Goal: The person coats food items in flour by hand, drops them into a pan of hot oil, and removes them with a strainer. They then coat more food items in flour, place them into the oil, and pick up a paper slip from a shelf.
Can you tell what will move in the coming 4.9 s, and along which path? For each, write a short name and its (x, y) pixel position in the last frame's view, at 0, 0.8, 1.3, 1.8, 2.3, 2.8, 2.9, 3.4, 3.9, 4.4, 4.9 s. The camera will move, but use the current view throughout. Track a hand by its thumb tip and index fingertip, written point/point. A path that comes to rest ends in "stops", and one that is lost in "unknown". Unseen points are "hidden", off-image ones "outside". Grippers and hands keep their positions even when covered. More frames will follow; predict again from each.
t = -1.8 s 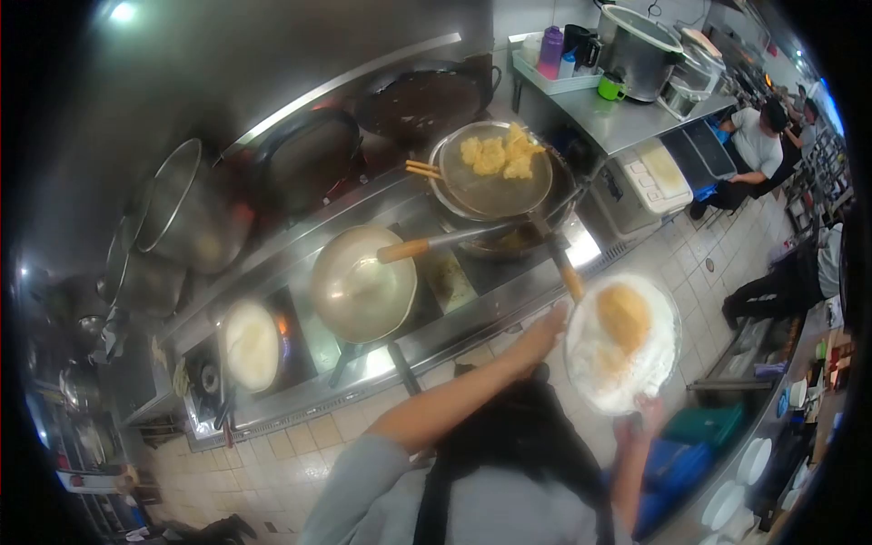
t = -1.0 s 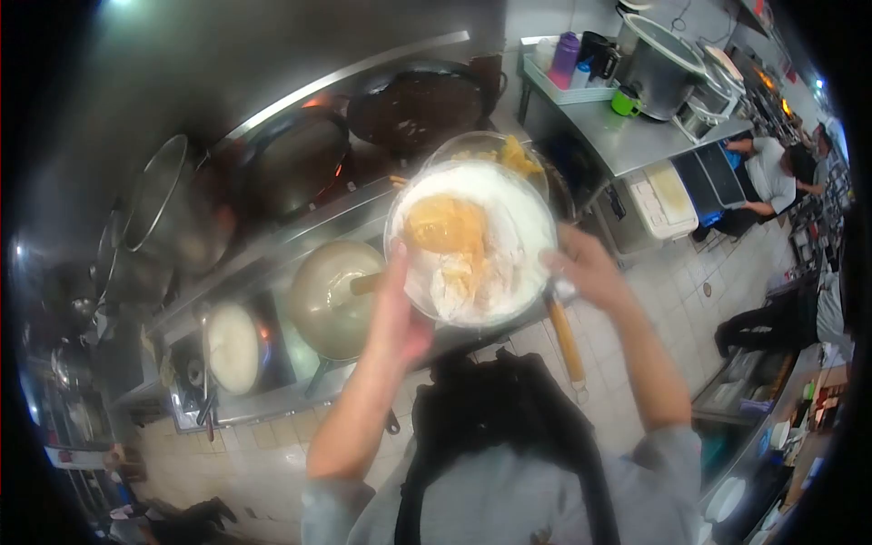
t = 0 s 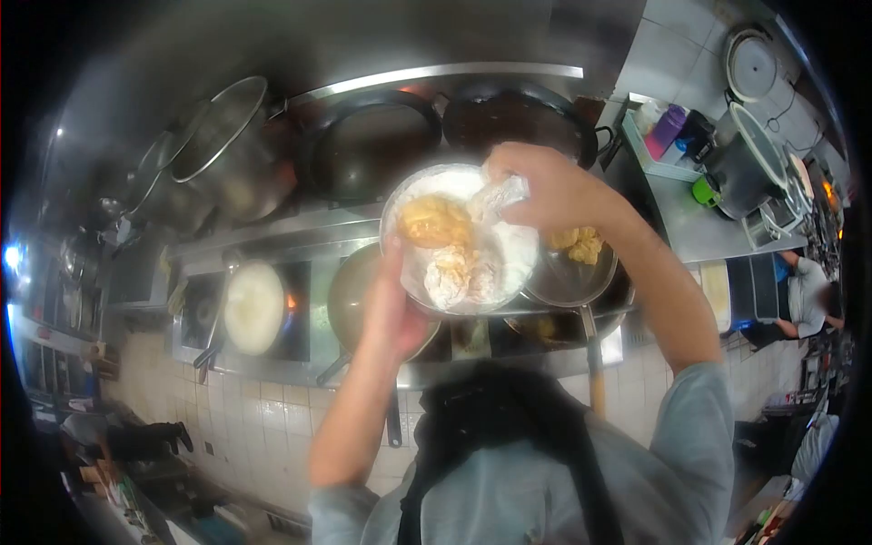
metal bowl of flour: (459, 240) (477, 199) (476, 199) (440, 188) (406, 190) (434, 177) (436, 181) (423, 192) (424, 191) (420, 191) (425, 201)
flour-coated food piece: (496, 199) (506, 183) (501, 178) (503, 120) (531, 158) (513, 142) (513, 142) (513, 142) hidden hidden hidden
flour-coated food piece: (484, 278) (504, 236) (499, 234) (461, 220) (429, 217) (468, 196) (463, 206) (460, 192) (463, 161) (446, 191) (443, 149)
flour-coated food piece: (448, 277) (468, 234) (464, 233) (424, 222) (394, 220) (432, 207) (433, 213) (424, 220) (425, 219) (425, 217) (431, 223)
yellow battered food piece: (436, 222) (454, 181) (453, 184) (417, 176) (383, 180) (410, 170) (412, 172) (399, 184) (400, 180) (398, 181) (402, 189)
left hand: (392, 231)/(427, 229) (414, 189)/(440, 187) (415, 190)/(442, 189) (380, 193)/(406, 184) (348, 196)/(373, 188) (378, 182)/(403, 175) (380, 185)/(405, 179) (368, 194)/(397, 189) (364, 190)/(394, 186) (363, 188)/(396, 188) (365, 197)/(396, 191)
right hand: (507, 209)/(498, 180) (517, 195)/(498, 174) (507, 191)/(493, 169) (513, 119)/(505, 101) (538, 153)/(534, 141) (487, 195)/(469, 173) (472, 205)/(454, 186) (468, 187)/(456, 174) (461, 161)/(449, 148) (461, 202)/(436, 181) (450, 158)/(437, 134)

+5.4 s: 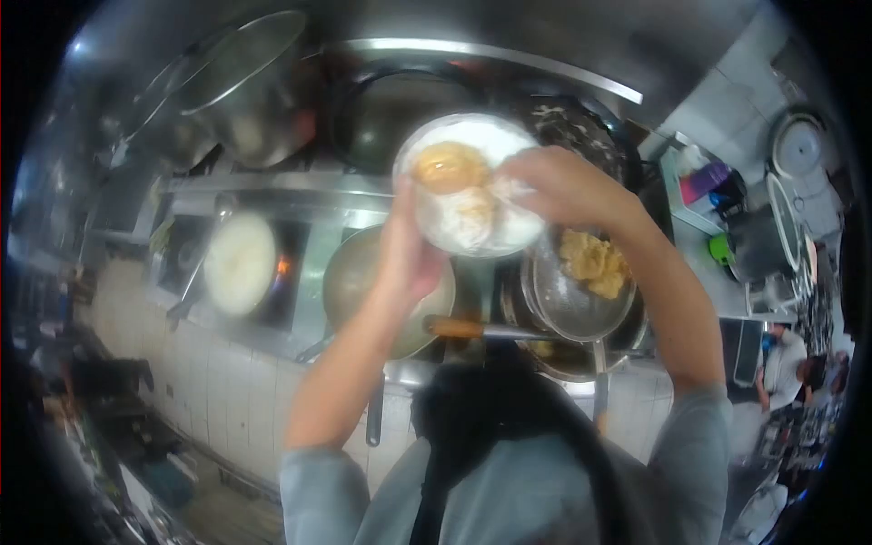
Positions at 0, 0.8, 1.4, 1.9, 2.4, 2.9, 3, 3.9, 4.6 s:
metal bowl of flour: (471, 184) (475, 217) (490, 315) (445, 340) (437, 346) (421, 345) (409, 352) (391, 360) (395, 361)
flour-coated food piece: (508, 188) (591, 179) hidden hidden hidden hidden hidden hidden hidden
flour-coated food piece: (470, 218) (464, 259) (496, 346) (456, 365) hidden hidden hidden hidden hidden
yellow battered food piece: (450, 168) (448, 198) (460, 296) (420, 310) (419, 313) (403, 319) (400, 320) (369, 330) (376, 334)
left hand: (408, 171)/(445, 167) (393, 212)/(427, 201) (396, 337)/(433, 307) (214, 392)/(222, 379) (258, 348)/(260, 347) stops
right hand: (524, 194)/(505, 171) (597, 173)/(599, 161) (577, 300)/(545, 278) (502, 386)/(491, 350) (475, 414)/(465, 384) (457, 407)/(447, 386) (445, 412)/(434, 393) (426, 420)/(418, 397) (430, 420)/(422, 401)

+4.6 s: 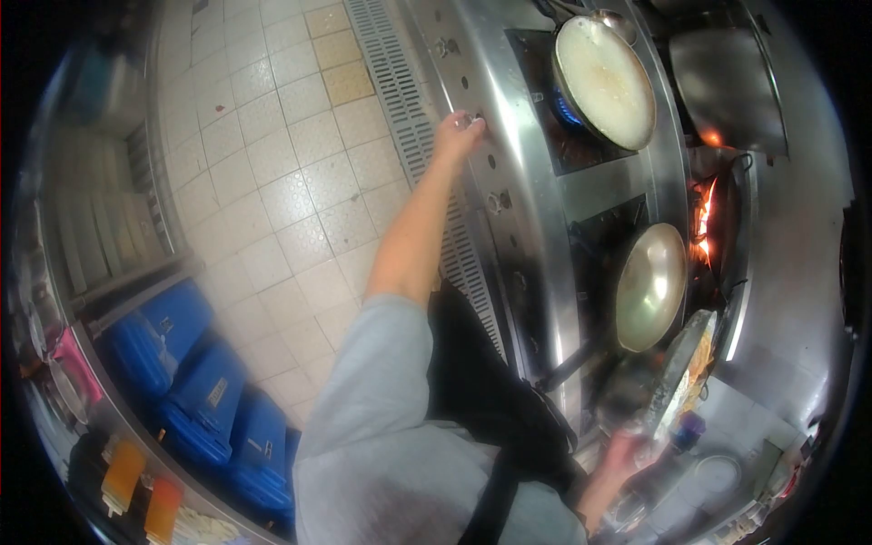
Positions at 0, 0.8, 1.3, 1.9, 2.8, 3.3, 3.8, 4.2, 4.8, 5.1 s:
metal bowl of flour: (683, 377) (715, 391) (748, 382) (741, 377) (747, 369) stops
flour-coated food piece: hidden (705, 395) (741, 386) (742, 375) (749, 388) (763, 393) (739, 382) (745, 378) (756, 389) (740, 384)
yellow battered food piece: (700, 357) (730, 372) (759, 370) (753, 362) stops
left hand: (483, 120)/(467, 110) (744, 388)/(729, 370) (765, 373)/(755, 359) (757, 355)/(745, 354) (765, 350)/(750, 347) stops
right hand: (658, 430)/(662, 413) (692, 423)/(688, 407) (742, 411)/(735, 396) (742, 377)/(753, 361) (741, 401)/(749, 389) (764, 397)/(770, 386) (739, 388)/(744, 378) (734, 394)/(744, 379) (756, 394)/(760, 385) (748, 382)/(749, 377)

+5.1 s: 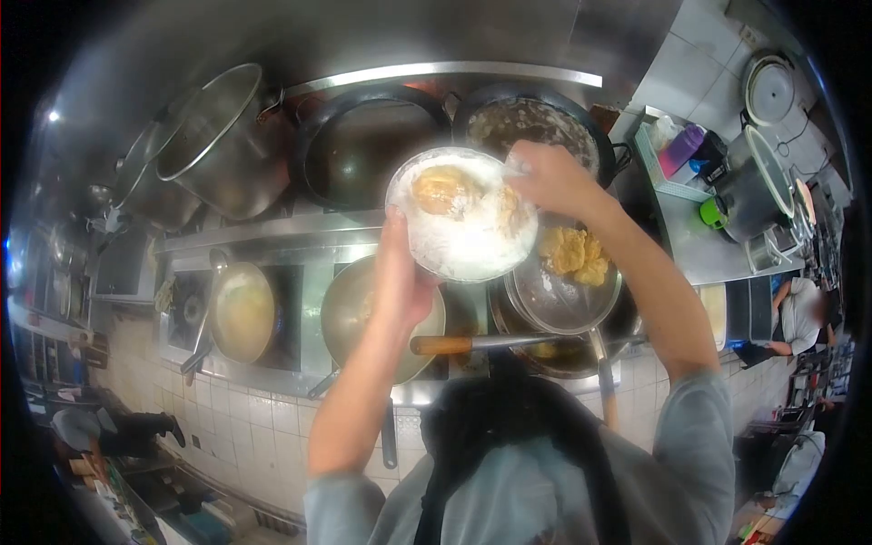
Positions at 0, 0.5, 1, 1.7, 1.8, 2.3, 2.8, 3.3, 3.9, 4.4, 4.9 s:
metal bowl of flour: (462, 215) (457, 216) (465, 216) (471, 213) (466, 209) (472, 199) (481, 199) (413, 229) (458, 216) (487, 236) (489, 232)
flour-coated food piece: (512, 199) (491, 209) (488, 187) (477, 194) (463, 217) (453, 225) (484, 148) (568, 144) (570, 127) hidden hidden
yellow battered food piece: (446, 191) (442, 190) (444, 191) (446, 189) (451, 183) (455, 175) (461, 180) (401, 203) (444, 190) (456, 210) (478, 177)
left hand: (393, 204)/(423, 201) (393, 208)/(418, 201) (397, 207)/(423, 206) (403, 202)/(433, 203) (400, 199)/(430, 199) (400, 193)/(429, 191) (414, 184)/(443, 188) (339, 220)/(367, 220) (383, 203)/(413, 207) (419, 210)/(448, 217) (422, 212)/(450, 214)
right hand: (512, 178)/(514, 163) (504, 231)/(489, 208) (507, 183)/(497, 166) (491, 204)/(483, 181) (480, 234)/(470, 212) (468, 230)/(447, 219) (502, 141)/(489, 125) (564, 125)/(567, 121) (572, 116)/(570, 104) (477, 221)/(456, 188) (493, 185)/(487, 154)

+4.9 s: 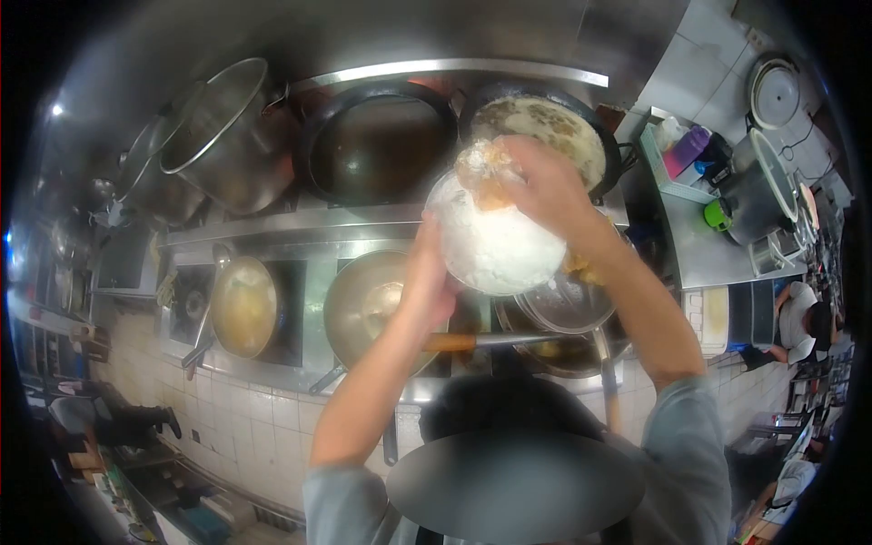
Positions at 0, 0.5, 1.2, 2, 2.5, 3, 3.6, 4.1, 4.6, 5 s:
metal bowl of flour: (496, 229) (475, 218) (467, 204) (471, 211) (473, 201) (477, 210) (468, 209) (465, 224) (465, 226) (472, 236)
yellow battered food piece: (486, 173) (468, 216) (471, 219) (460, 179) (465, 201) (451, 203) (472, 185) (470, 217) (467, 221) (454, 195)
left hand: (429, 207)/(456, 210) (406, 201)/(435, 201) (402, 188)/(434, 190) (400, 194)/(432, 198) (408, 188)/(438, 192) (412, 196)/(433, 194) (401, 199)/(428, 200) (396, 206)/(423, 209) (394, 209)/(421, 211) (401, 212)/(428, 218)
right hand: (501, 181)/(495, 150) (498, 226)/(476, 182) (491, 225)/(463, 168) (489, 181)/(492, 167) (475, 218)/(469, 188) (463, 219)/(462, 184) (479, 194)/(465, 166) (470, 185)/(461, 160) (480, 224)/(461, 197) (475, 194)/(454, 168)

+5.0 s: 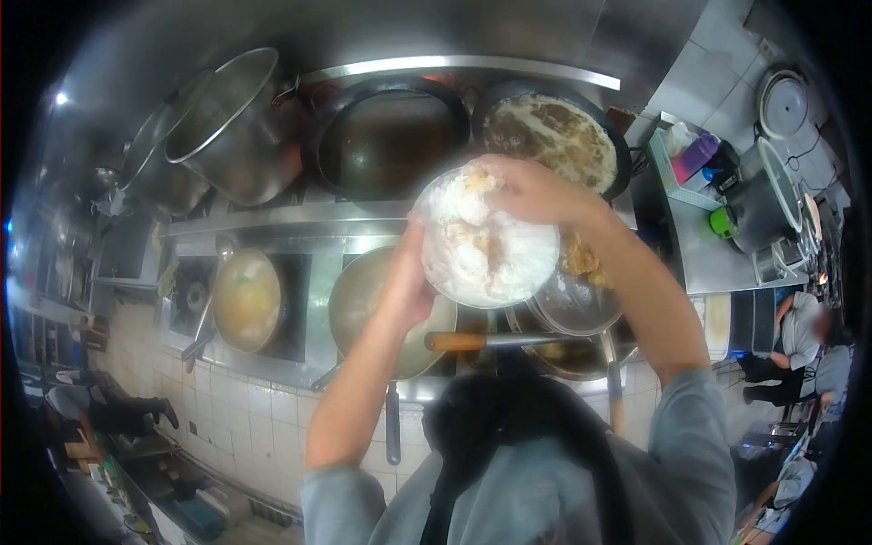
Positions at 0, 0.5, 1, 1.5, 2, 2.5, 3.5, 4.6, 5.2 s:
metal bowl of flour: (486, 236) (493, 233) (486, 234) (479, 234) (471, 232) hidden hidden (494, 244) (492, 218)
yellow battered food piece: (470, 193) (469, 211) (510, 186) (519, 157) (487, 219) (498, 208) (503, 199) (477, 212) (511, 182)
right hand: (492, 194)/(471, 166) (497, 219)/(475, 187) (511, 186)/(495, 167) (514, 169)/(503, 142) (509, 221)/(486, 202) (518, 199)/(493, 181) (517, 203)/(494, 180) (496, 215)/(486, 200) (518, 194)/(507, 170)

